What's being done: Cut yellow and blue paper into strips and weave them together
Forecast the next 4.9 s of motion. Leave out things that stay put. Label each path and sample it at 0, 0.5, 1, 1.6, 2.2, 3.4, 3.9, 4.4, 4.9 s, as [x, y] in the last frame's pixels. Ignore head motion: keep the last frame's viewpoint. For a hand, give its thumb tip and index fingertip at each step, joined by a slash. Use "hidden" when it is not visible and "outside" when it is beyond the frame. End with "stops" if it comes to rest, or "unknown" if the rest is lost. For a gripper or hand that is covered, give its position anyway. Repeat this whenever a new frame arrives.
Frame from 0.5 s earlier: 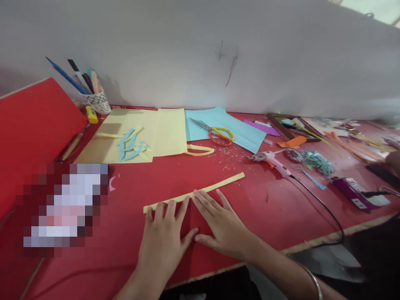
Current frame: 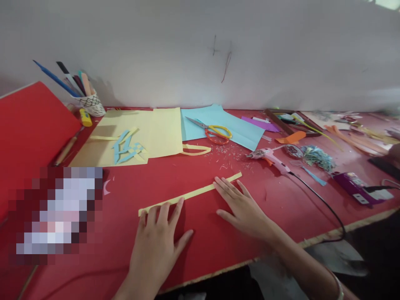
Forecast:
long yellow paper strip: [193, 194] [195, 203] [192, 214] [189, 214] [185, 214] [188, 213] stops
left hand: [183, 225]/[181, 200] [173, 217]/[175, 201] [185, 217]/[187, 219] [178, 212]/[176, 218] [157, 215]/[154, 220] [201, 258]/[198, 216] [164, 258]/[164, 218] [162, 257]/[164, 218] [146, 267]/[147, 223]
right hand: [217, 210]/[211, 183] [221, 197]/[215, 193] [212, 213]/[209, 216] [206, 207]/[210, 213] [206, 206]/[211, 211] [216, 201]/[222, 208] [217, 203]/[213, 201] [177, 260]/[176, 216] [235, 228]/[231, 199]

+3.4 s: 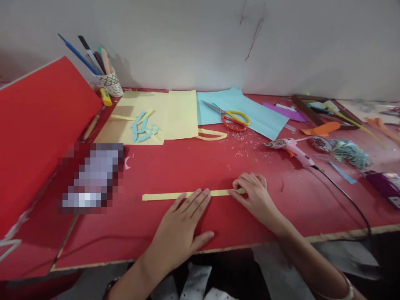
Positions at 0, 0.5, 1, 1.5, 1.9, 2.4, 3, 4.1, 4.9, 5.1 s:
long yellow paper strip: [201, 194] [203, 194] [201, 194] [204, 194] [198, 194] [197, 203] [197, 201] [204, 203] [207, 174] [212, 167]
left hand: [213, 234]/[211, 197] [178, 229]/[179, 195] [176, 228]/[178, 196] [163, 234]/[164, 197] [160, 227]/[154, 195] [177, 201]/[181, 198] [196, 205]/[192, 206] [185, 206]/[174, 222] [164, 178]/[163, 186] [123, 176]/[132, 180]
right hand: [230, 186]/[235, 193] [230, 188]/[226, 186] [190, 233]/[190, 195] [247, 213]/[246, 186] [241, 200]/[232, 188] [205, 205]/[201, 203] [205, 200]/[207, 207] [217, 203]/[218, 207] [228, 169]/[234, 179] [239, 162]/[246, 173]

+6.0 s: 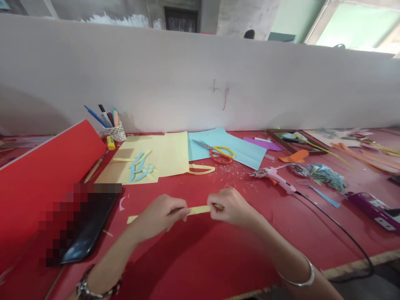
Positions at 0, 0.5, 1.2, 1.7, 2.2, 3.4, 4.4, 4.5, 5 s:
long yellow paper strip: [192, 211] [175, 215] [140, 228] [167, 213] [176, 201] [176, 227] [196, 187] [185, 203] [188, 208]
left hand: [191, 209]/[181, 225] [182, 211]/[174, 226] [184, 211]/[182, 223] [121, 220]/[121, 233] [72, 218]/[77, 220] [173, 225]/[168, 237] [151, 175]/[152, 173] [150, 173]/[151, 174] [151, 173]/[157, 172]
right hand: [216, 208]/[218, 213] [198, 208]/[196, 204] [195, 213]/[201, 223] [205, 202]/[211, 211] [207, 199]/[212, 209] [239, 199]/[240, 208] [201, 190]/[205, 202] [192, 202]/[196, 213] [190, 205]/[194, 214]

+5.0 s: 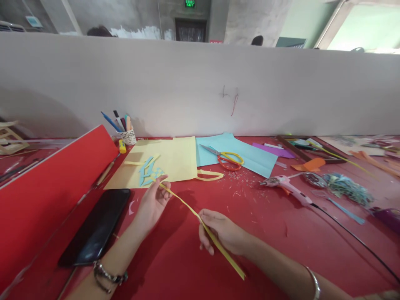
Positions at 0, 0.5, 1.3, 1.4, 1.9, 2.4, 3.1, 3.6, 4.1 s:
long yellow paper strip: [198, 217] [194, 249] [225, 267] [224, 268] [218, 269] [226, 267] [216, 264] [224, 271] [220, 265]
left hand: [161, 178]/[166, 177] [191, 180]/[196, 183] [214, 203]/[221, 216] [212, 201]/[218, 219] [209, 200]/[204, 218] [209, 200]/[205, 216] [201, 197]/[199, 213] [206, 202]/[208, 218] [208, 203]/[211, 219]
right hand: [200, 213]/[203, 223] [208, 201]/[211, 209] [209, 196]/[213, 205] [208, 197]/[212, 207] [204, 202]/[210, 213] [208, 200]/[212, 209] [205, 203]/[212, 217] [205, 202]/[210, 216] [206, 199]/[210, 213]

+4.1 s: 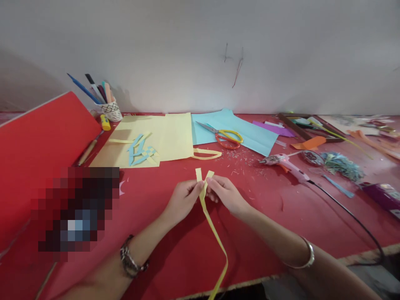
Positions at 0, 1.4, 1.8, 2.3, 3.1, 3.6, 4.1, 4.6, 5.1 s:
long yellow paper strip: [219, 242] [210, 234] [201, 233] [193, 225] [197, 217] [199, 215] [203, 215] [210, 215] [206, 214]
left hand: [206, 182]/[209, 198] [206, 181]/[209, 193] [205, 182]/[205, 197] [205, 181]/[213, 194] [208, 180]/[210, 198] [205, 178]/[206, 198] [207, 181]/[209, 201] [209, 179]/[211, 196] [201, 179]/[194, 195]
right hand: [205, 177]/[209, 192] [209, 173]/[215, 191] [202, 181]/[205, 190] [200, 180]/[208, 194] [199, 180]/[206, 195] [202, 181]/[206, 195] [201, 180]/[205, 193] [206, 178]/[209, 192] [200, 186]/[205, 196]

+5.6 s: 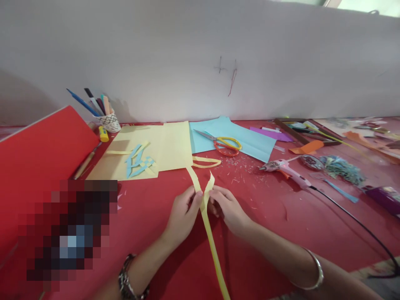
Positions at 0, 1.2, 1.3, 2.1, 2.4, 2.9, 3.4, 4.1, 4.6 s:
long yellow paper strip: [208, 227] [208, 220] [207, 217] [206, 212] [203, 211] [202, 202] [202, 195] [204, 191] [200, 192]
left hand: [203, 191]/[204, 205] [203, 194]/[202, 206] [203, 195]/[199, 207] [205, 194]/[209, 208] [200, 192]/[195, 210] [205, 194]/[208, 212] [204, 193]/[206, 212] [206, 195]/[206, 219] [202, 193]/[209, 216]

